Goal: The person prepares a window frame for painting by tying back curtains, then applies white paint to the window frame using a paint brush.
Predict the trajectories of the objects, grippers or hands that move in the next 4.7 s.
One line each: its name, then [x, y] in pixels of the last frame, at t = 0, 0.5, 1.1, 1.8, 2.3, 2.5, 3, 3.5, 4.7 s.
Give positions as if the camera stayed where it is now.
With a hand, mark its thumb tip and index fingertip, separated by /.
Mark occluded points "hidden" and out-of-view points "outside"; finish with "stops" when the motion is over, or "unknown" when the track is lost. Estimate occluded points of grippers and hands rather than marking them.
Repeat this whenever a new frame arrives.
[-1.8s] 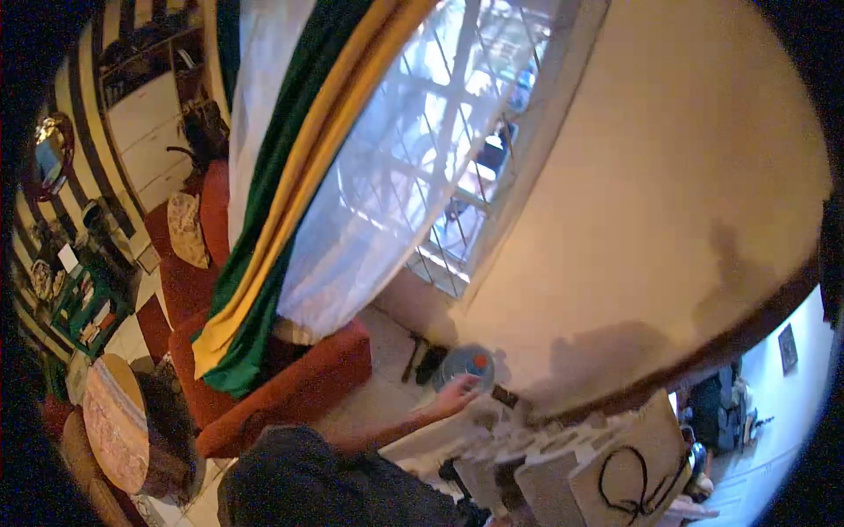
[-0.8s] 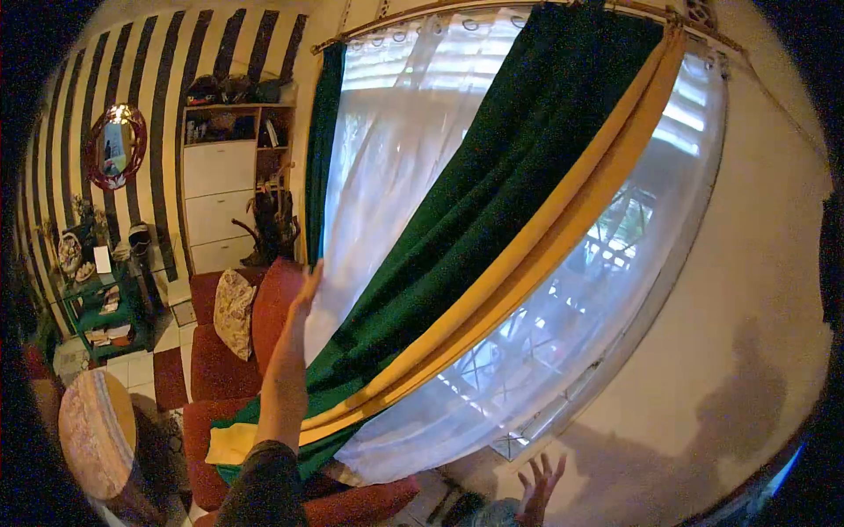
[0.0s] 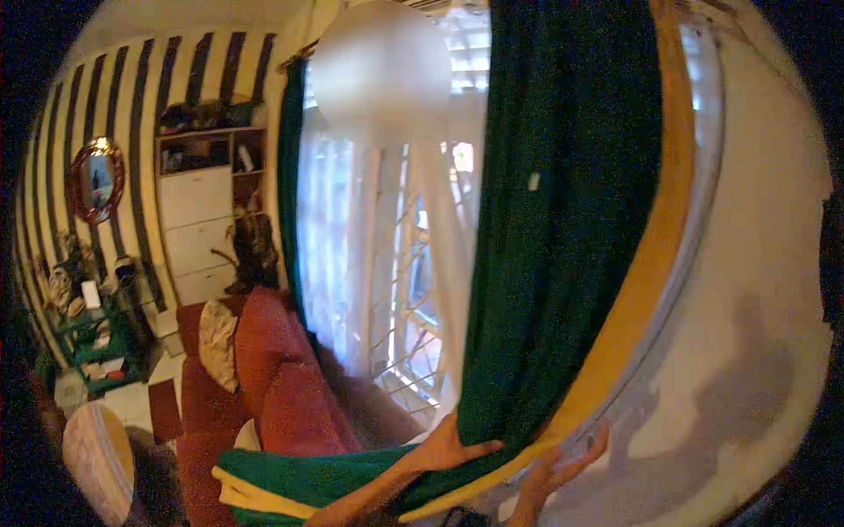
green and yellow curtain: [567, 263] [600, 255] [569, 255] [515, 305] [588, 283] [605, 238] [570, 248] [547, 283] [606, 308]
white sheer curtain: [448, 250] [487, 229] [458, 266] [430, 321] [526, 317] [583, 311] [505, 284] [470, 321] [552, 317]
left hand: [497, 445]/[489, 406] [529, 447]/[533, 405] outside/[444, 509] [432, 511]/[421, 480] outside/[506, 499] outside/[470, 479] [500, 424]/[493, 393] [518, 439]/[525, 419] [488, 515]/[472, 474]
right hand: [557, 439]/[604, 426] [538, 457]/[529, 452] [527, 419]/[527, 417] [480, 504]/[499, 491] [521, 510]/[535, 496] [565, 488]/[588, 466] [562, 444]/[593, 408] [528, 495]/[543, 470] [620, 431]/[653, 411]

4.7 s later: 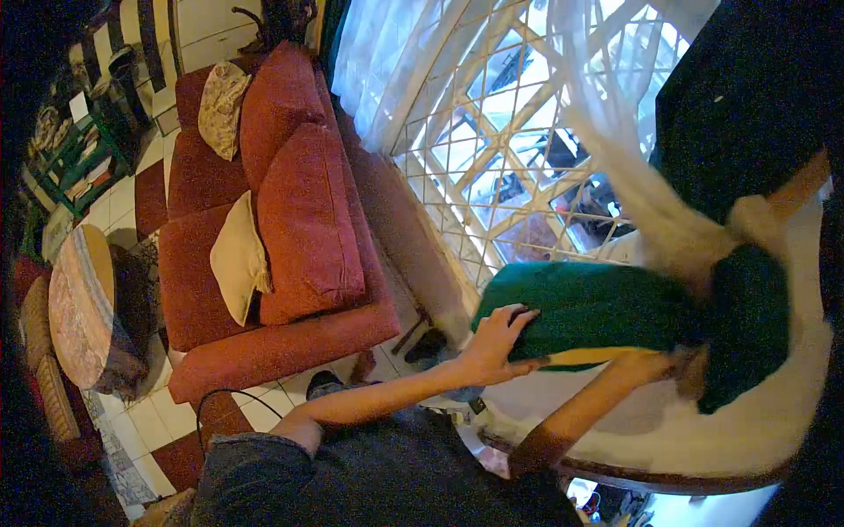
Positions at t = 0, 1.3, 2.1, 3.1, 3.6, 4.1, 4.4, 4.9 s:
green and yellow curtain: [719, 224] [748, 96] [721, 93] [698, 206] [692, 128] [714, 116] [708, 106] [707, 110]
white sheer curtain: [640, 184] [636, 30] outside [635, 123] [560, 83] [602, 44] [584, 32] [607, 34]
left hand: [535, 362]/[534, 310] [703, 103]/[691, 51] [601, 58]/[584, 31] [564, 164]/[531, 123] unknown
right hand: [674, 334]/[695, 334] [762, 115]/[789, 114] [656, 47]/[678, 24] [564, 259]/[574, 254] [503, 241]/[513, 232] [484, 204]/[493, 191] [516, 207]/[525, 194] [614, 253]/[623, 241]

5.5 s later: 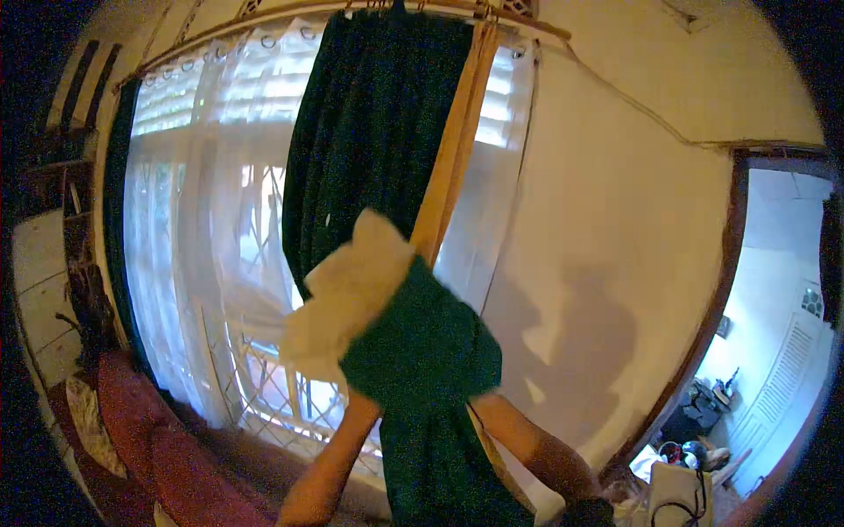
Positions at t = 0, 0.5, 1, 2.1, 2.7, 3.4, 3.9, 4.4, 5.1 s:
green and yellow curtain: [396, 224] [384, 325] [415, 395] [381, 434] [358, 472] [422, 378] [432, 320] [413, 282] [410, 269]
white sheer curtain: [270, 277] [262, 306] [320, 385] [459, 483] [271, 459] [288, 426] [360, 389] [343, 412] [354, 416]
left hand: [410, 350]/[380, 313] [371, 391]/[345, 358] outside/[359, 512] outside outside [252, 428]/[240, 437] [381, 503]/[370, 492] outside/[405, 521] outside
right hand: [415, 352]/[415, 332] [456, 427]/[437, 392] [484, 497]/[458, 470] [507, 496]/[511, 480] outside outside outside outside outside

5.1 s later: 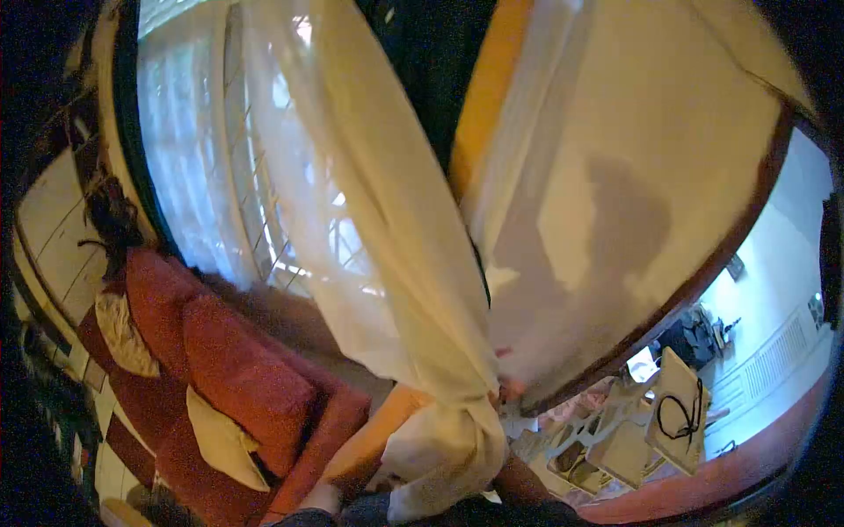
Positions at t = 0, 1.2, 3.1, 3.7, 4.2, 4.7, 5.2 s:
green and yellow curtain: [455, 92] [445, 45] [610, 96] [509, 117] [556, 152] [517, 178] [517, 178]
white sheer curtain: [389, 237] [406, 198] outside outside outside [513, 2] [513, 2]
left hand: [445, 380]/[448, 371] [489, 363]/[489, 333] unknown
right hand: [454, 402]/[459, 381] [447, 398]/[456, 361] unknown

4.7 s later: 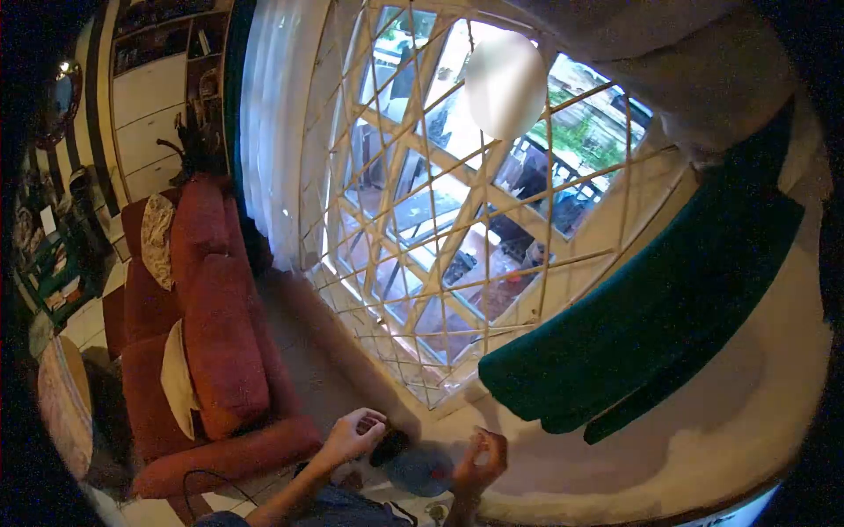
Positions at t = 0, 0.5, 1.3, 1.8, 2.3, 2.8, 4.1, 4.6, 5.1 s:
left hand: [384, 427]/[381, 417] [329, 453]/[334, 441] outside outside unknown
right hand: [475, 440]/[481, 434] [433, 478]/[433, 472] outside unknown

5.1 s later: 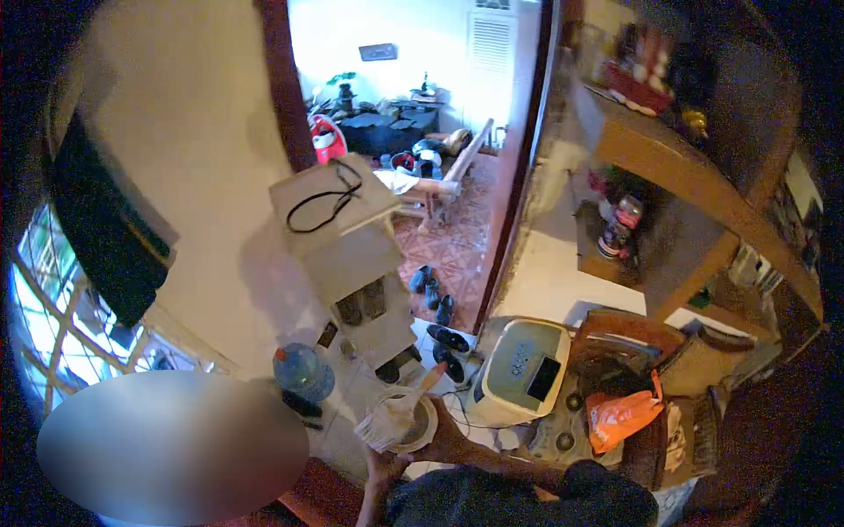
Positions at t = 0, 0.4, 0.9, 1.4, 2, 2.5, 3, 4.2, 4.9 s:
small paint can: [406, 422] [294, 431] [225, 444] [193, 459] [173, 429] [165, 418] [174, 422] [157, 422] [154, 417]
paint brush with red tip: [402, 406] [285, 417] [210, 436] [178, 454] [142, 406] [118, 380] [119, 400] [117, 393] [120, 383]
left hand: [416, 449]/[395, 420] [321, 457]/[294, 433] [225, 456]/[198, 441] [192, 465]/[168, 457] [173, 429]/[153, 441] [166, 411]/[144, 430] [170, 415]/[155, 435] [156, 413]/[138, 436] [154, 409]/[140, 432]
right hand: [403, 458]/[415, 395] [295, 461]/[292, 401] [218, 471]/[216, 418] [155, 418]/[164, 430] [124, 373]/[129, 380] [109, 371]/[113, 368] [118, 404]/[115, 399] [109, 387]/[113, 388] [111, 365]/[114, 365]

